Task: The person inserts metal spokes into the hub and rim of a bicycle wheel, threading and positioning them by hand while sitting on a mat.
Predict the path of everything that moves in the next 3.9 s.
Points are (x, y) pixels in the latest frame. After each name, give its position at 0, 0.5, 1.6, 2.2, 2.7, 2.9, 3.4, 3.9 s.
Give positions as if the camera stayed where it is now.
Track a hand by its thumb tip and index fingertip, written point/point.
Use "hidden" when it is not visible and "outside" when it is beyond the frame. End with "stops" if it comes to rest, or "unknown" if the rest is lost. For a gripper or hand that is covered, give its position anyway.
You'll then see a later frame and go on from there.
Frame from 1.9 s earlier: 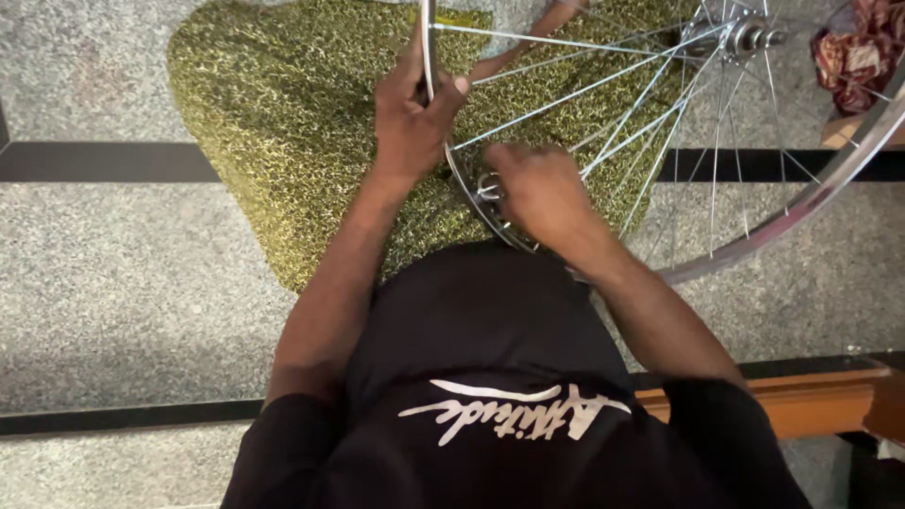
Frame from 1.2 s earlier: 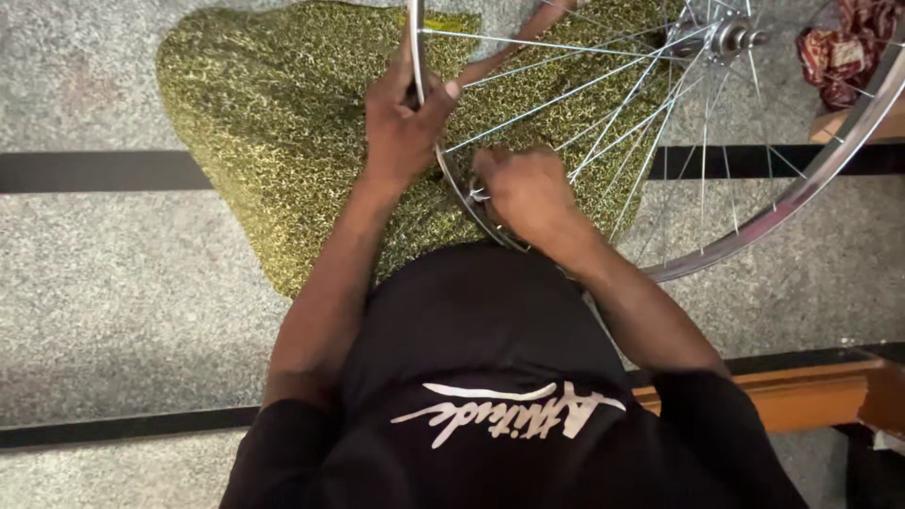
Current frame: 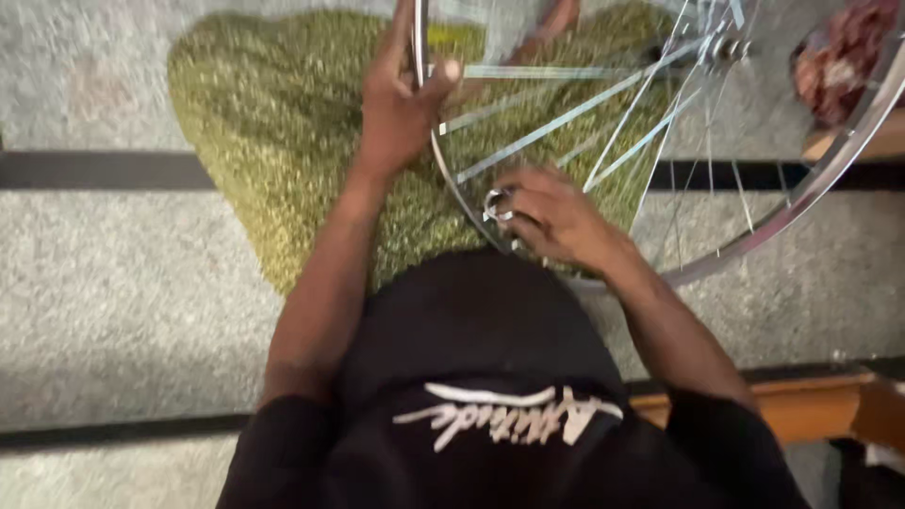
round metal spoke wrench: (499, 206) (492, 196) (490, 189) (493, 193) (494, 192) (500, 210) (500, 160) (483, 182)
left hand: (459, 66)/outside (470, 77)/(427, 1) (470, 92)/(424, 19) (474, 94)/(432, 16) (473, 99)/(430, 22) (470, 88)/outside (462, 84)/(424, 10) (464, 82)/(427, 5)
right hand: (508, 206)/(509, 198) (497, 195)/(483, 177) (500, 207)/(495, 182) (506, 197)/(494, 180) (499, 210)/(494, 195) (502, 199)/(489, 182) (506, 175)/(504, 166) (486, 182)/(481, 160)

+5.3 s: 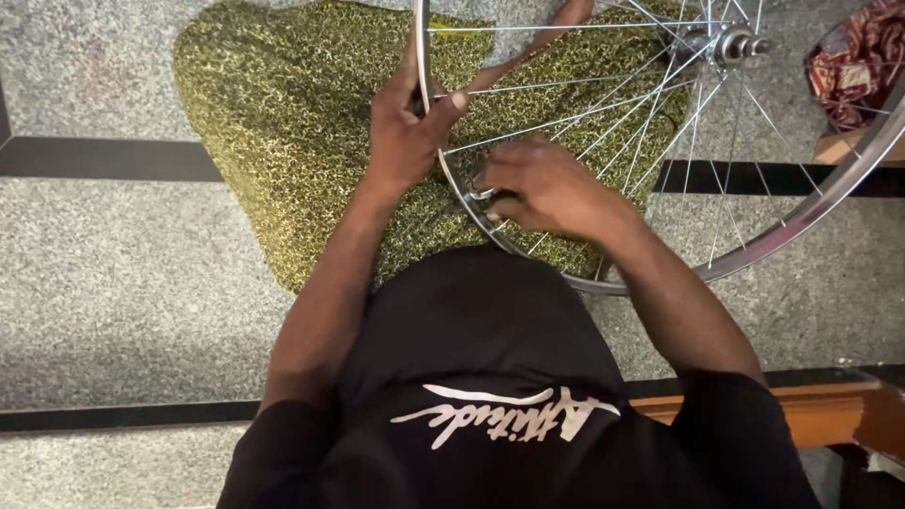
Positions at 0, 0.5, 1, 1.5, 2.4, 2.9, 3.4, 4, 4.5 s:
silver spoked bicycle wheel: (717, 44) (713, 49) (713, 51) (715, 56) (716, 59) (718, 50) (713, 65) (726, 47) (714, 58)
round metal spoke wrench: (484, 187) (484, 190) (485, 192) (486, 193) (485, 200) (498, 190) (489, 187) (494, 193) (501, 198)
left hand: (462, 98)/(419, 27) (460, 101)/(420, 34) (457, 107)/(435, 71) (464, 106)/(425, 35) (465, 105)/(428, 33) (467, 103)/(424, 31) (475, 74)/(441, 3) (474, 88)/(433, 17) (483, 94)/(441, 19)
right hand: (490, 211)/(487, 187) (491, 209)/(491, 191) (496, 211)/(492, 198) (500, 207)/(494, 189) (497, 199)/(487, 179) (504, 188)/(512, 187) (490, 196)/(488, 179) (507, 203)/(498, 176) (515, 205)/(505, 189)

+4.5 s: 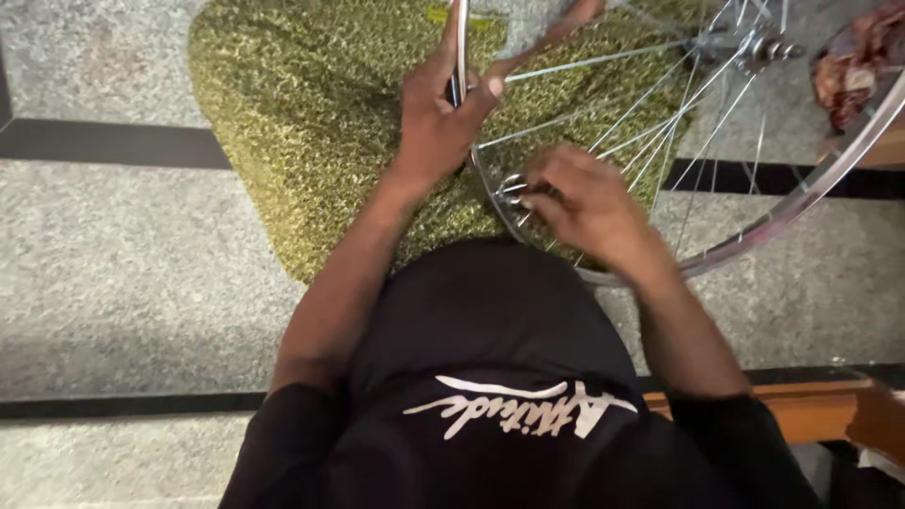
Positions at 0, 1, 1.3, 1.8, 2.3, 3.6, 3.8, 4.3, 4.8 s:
silver spoked bicycle wheel: (740, 49) (753, 39) (743, 52) (757, 59) (756, 70) (772, 54) (837, 49) outside (766, 149)
round metal spoke wrench: (513, 189) (508, 185) (514, 188) (524, 193) (518, 184) (519, 188) (536, 185) (594, 199) (517, 188)
left hand: (498, 82)/(459, 2) (490, 80)/(451, 2) (500, 86)/(465, 8) (516, 92)/(482, 4) (521, 72)/(503, 0) (513, 79)/outside (538, 70)/(517, 36) (584, 57)/(566, 46) (539, 61)/(537, 5)
right hand: (527, 197)/(517, 180) (519, 205)/(504, 160) (522, 209)/(521, 185) (531, 216)/(533, 206) (525, 210)/(518, 162) (523, 212)/(518, 167) (538, 203)/(549, 198) (600, 204)/(600, 211) (528, 205)/(525, 190)

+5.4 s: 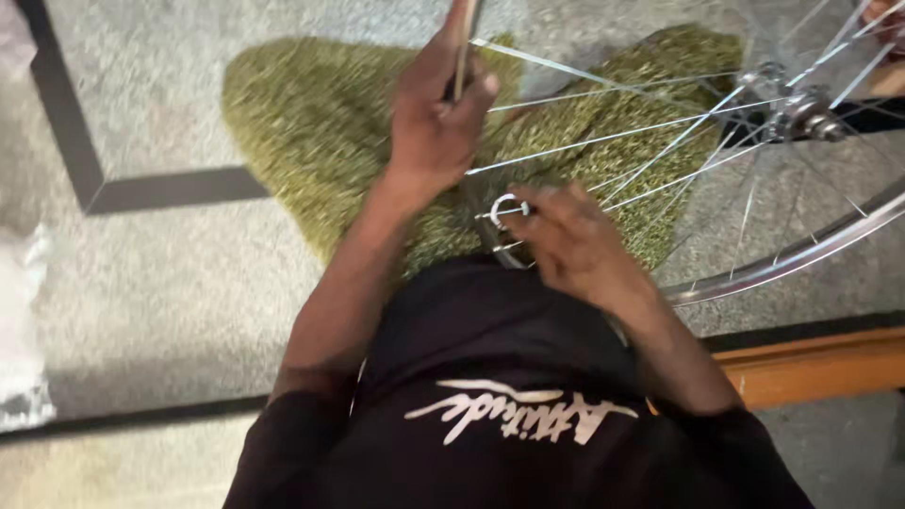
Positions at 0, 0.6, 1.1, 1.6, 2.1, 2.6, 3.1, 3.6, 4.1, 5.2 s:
silver spoked bicycle wheel: (786, 106) (683, 62) (686, 63) (686, 56) (699, 49) (699, 56) (699, 58) (690, 54) stops
round metal spoke wrench: (509, 212) (445, 180) (463, 184) (465, 190) (467, 184) (470, 188) (471, 184) (468, 193) (470, 202) (473, 205)
left hand: (488, 74)/(474, 41) (424, 32)/(416, 35) (443, 39)/(430, 54) (429, 45)/outside (459, 103)/(428, 116) (384, 121)/(390, 107) (445, 34)/outside (427, 56)/(398, 0) (421, 75)/(377, 15) (423, 87)/(381, 25)
right hand: (526, 231)/(505, 214) (451, 180)/(440, 158) (473, 204)/(464, 179) (471, 210)/(471, 192) (485, 189)/(474, 167) (479, 206)/(466, 170) (475, 202)/(465, 161) (479, 204)/(473, 188) (484, 210)/(475, 193) (484, 217)/(477, 198)

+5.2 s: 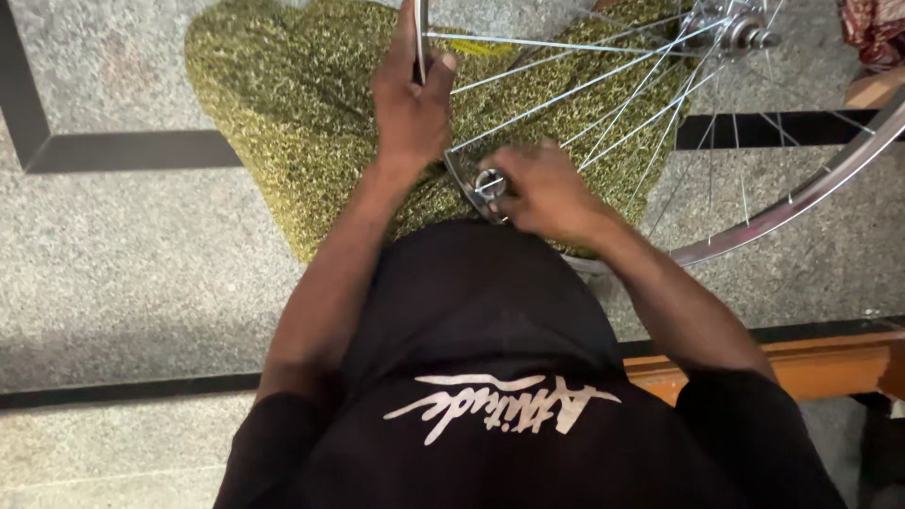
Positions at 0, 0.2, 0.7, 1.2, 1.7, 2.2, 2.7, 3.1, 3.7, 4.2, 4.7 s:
round metal spoke wrench: (491, 184) (492, 182) (492, 186) (492, 190) (492, 199) (493, 194) (512, 150) (475, 156) (489, 164) stops
left hand: (448, 59)/outside (451, 59)/outside (458, 59)/outside (453, 61)/outside (458, 73)/(420, 6) (453, 68)/(415, 3) (451, 66)/(410, 5) (460, 57)/outside (471, 30)/outside (468, 35)/outside (466, 36)/outside
right hand: (500, 197)/(495, 177) (500, 195)/(508, 190) (500, 200)/(498, 186) (498, 199)/(500, 190) (504, 193)/(494, 173) (503, 195)/(499, 185) (522, 149)/(517, 143) (485, 161)/(487, 157) (499, 165)/(499, 150) (500, 177)/(491, 149) (500, 173)/(498, 156)

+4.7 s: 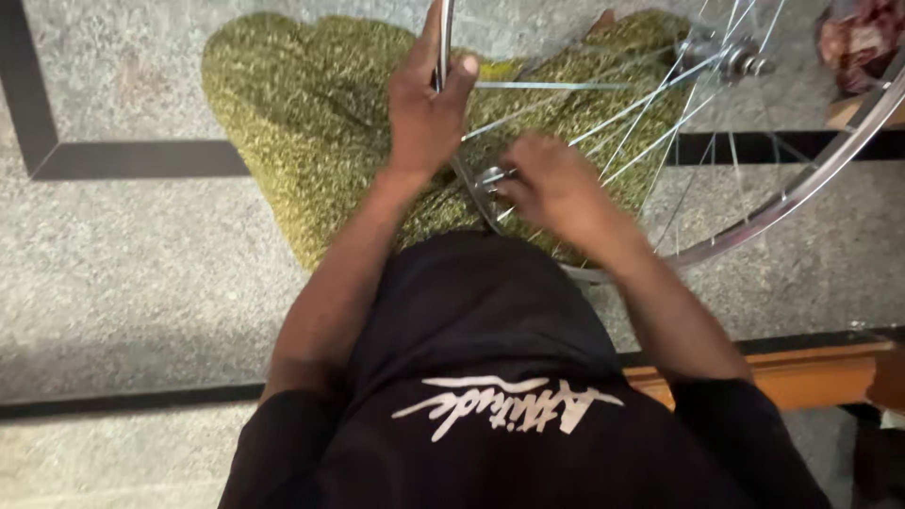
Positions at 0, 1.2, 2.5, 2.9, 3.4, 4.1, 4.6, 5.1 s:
round metal spoke wrench: (493, 178) (490, 183) (502, 205) (508, 150) (485, 177) stops
left hand: (473, 60)/(441, 1) (478, 64)/outside (473, 101)/(437, 48) (465, 52)/outside (462, 60)/outside (463, 64)/(431, 4) (463, 71)/(435, 5) (467, 70)/(438, 6)
right hand: (503, 187)/(501, 171) (499, 206)/(499, 190) (520, 189)/(513, 176) (515, 172)/(514, 161) (490, 179)/(489, 164) (498, 178)/(487, 162) (496, 194)/(490, 178) (496, 185)/(492, 163)

